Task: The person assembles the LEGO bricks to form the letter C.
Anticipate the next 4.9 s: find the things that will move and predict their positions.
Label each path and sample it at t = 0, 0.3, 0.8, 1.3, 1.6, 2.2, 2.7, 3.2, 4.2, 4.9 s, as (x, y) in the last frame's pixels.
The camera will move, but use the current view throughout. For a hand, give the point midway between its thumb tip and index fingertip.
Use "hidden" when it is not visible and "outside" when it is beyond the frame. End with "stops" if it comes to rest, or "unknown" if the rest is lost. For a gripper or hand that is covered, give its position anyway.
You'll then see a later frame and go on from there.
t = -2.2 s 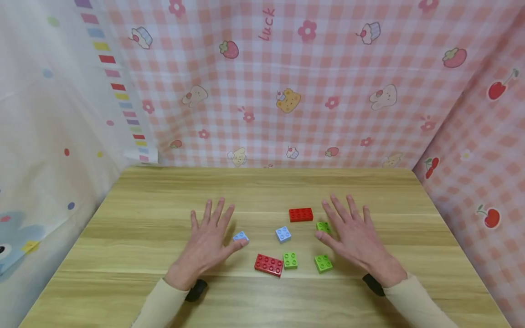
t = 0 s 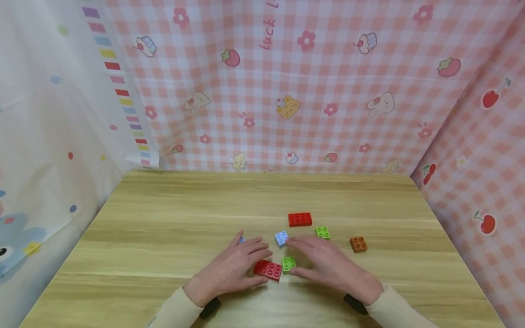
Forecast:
red 2x4 LEGO brick: (268, 270) (268, 270) (270, 270) (273, 269) (273, 269) (273, 268) (273, 268) (274, 268) (272, 268) (279, 267)
left hand: (268, 262) (266, 264) (266, 266) (268, 264) (269, 265) (269, 265) (269, 265) (269, 265) (269, 264) (255, 243)
right hand: (285, 253) (284, 259) (288, 261) (292, 255) (292, 254) (287, 255) (283, 256) (282, 260) (277, 260) (283, 262)

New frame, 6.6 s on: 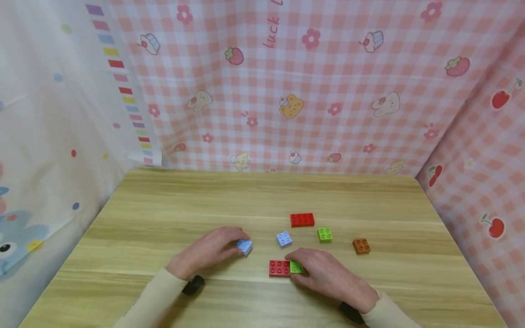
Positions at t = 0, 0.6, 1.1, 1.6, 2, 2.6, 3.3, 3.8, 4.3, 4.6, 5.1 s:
light blue 2x2 LEGO brick: (244, 246) (251, 249) (259, 254) (266, 259) (268, 262) (268, 264) stops
left hand: (246, 242) (251, 245) (259, 251) (265, 254) (268, 258) (271, 260) (272, 261) (272, 261) (268, 261) stops
right hand: (285, 264) (285, 263) (285, 264) (285, 264) (285, 264) (285, 263) (285, 263) (285, 262) (306, 257) (315, 265) (320, 261)

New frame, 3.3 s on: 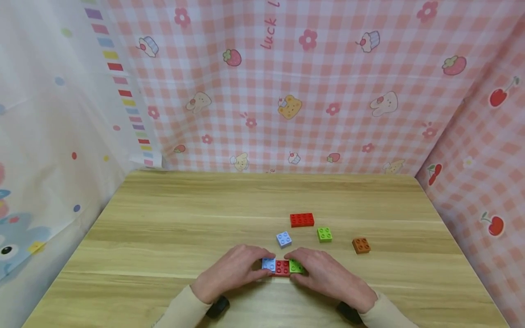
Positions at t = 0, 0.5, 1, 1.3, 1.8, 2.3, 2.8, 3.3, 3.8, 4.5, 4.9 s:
green 2x2 LEGO brick: hidden hidden (323, 268) (323, 268) (323, 265) (317, 256) (299, 252) (287, 253) (277, 257) (270, 261) (270, 261)
right hand: (285, 263) (284, 262) (306, 257) (315, 264) (319, 261) (313, 251) (297, 248) (283, 250) (275, 255) (268, 258) (267, 259)

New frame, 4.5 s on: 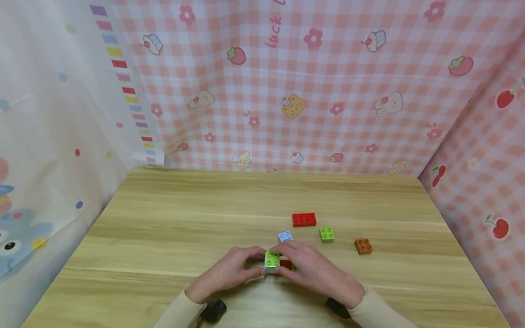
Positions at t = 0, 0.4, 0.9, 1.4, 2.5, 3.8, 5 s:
right hand: (270, 258) (269, 259) (270, 259) (269, 259) (297, 242) (302, 228) (283, 239)

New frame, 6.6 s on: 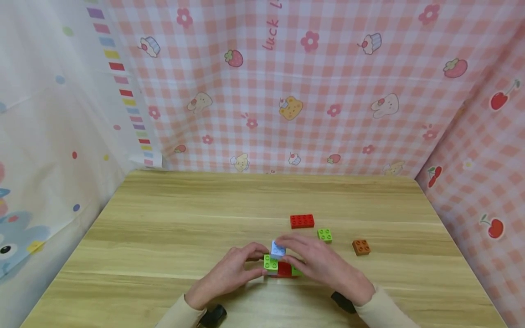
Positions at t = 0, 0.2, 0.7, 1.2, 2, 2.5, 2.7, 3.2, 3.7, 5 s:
light blue 2x2 LEGO brick: (278, 250) (277, 251) (272, 257) stops
right hand: (276, 249) (274, 252) (272, 256) (270, 257) (271, 258) (271, 260) (271, 260) (271, 258) (285, 251) (337, 242)

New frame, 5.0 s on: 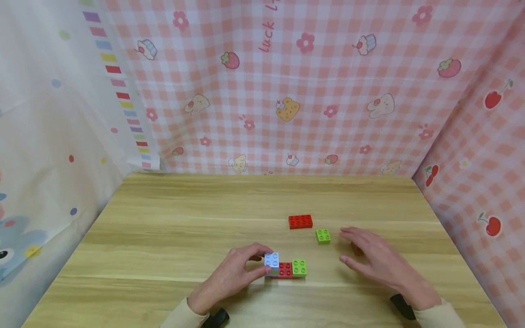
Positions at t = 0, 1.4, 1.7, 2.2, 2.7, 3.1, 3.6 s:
orange-brown 2x2 LEGO brick: (357, 249) (357, 245) (355, 241) (348, 237) (337, 236) (324, 238) (311, 241)
right hand: (335, 243) (351, 241) (348, 239) (342, 235) (332, 232) (319, 235) (306, 238)

